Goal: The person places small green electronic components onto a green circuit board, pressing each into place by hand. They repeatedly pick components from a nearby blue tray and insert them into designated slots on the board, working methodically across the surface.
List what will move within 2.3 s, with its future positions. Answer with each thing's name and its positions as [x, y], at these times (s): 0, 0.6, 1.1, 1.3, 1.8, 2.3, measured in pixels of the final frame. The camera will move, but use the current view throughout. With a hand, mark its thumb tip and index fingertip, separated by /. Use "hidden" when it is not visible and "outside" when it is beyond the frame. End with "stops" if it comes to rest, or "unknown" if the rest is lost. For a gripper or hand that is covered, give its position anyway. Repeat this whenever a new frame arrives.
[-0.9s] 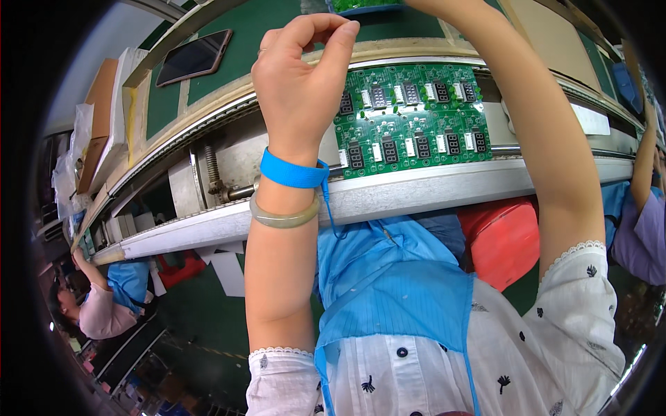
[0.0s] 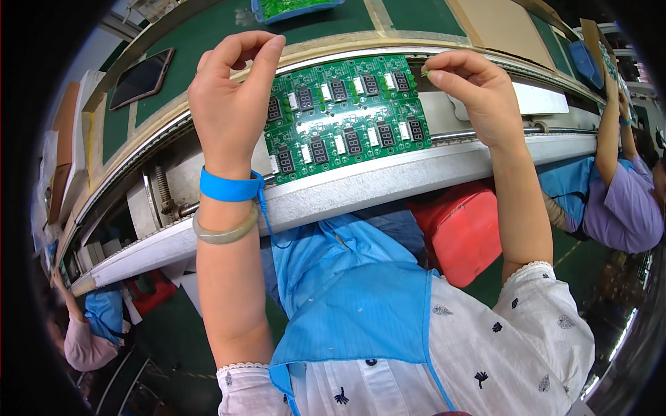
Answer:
small green electronic component: [425, 72] [416, 88] [416, 91] hidden hidden hidden
left hand: [280, 45]/[271, 41] [283, 47]/[276, 41] [284, 46]/[276, 41] [277, 42]/[271, 36] [266, 6]/[276, 2] outside
right hand: [432, 75]/[423, 60] [429, 91]/[425, 67] [428, 92]/[422, 65] [435, 77]/[431, 55] outside outside

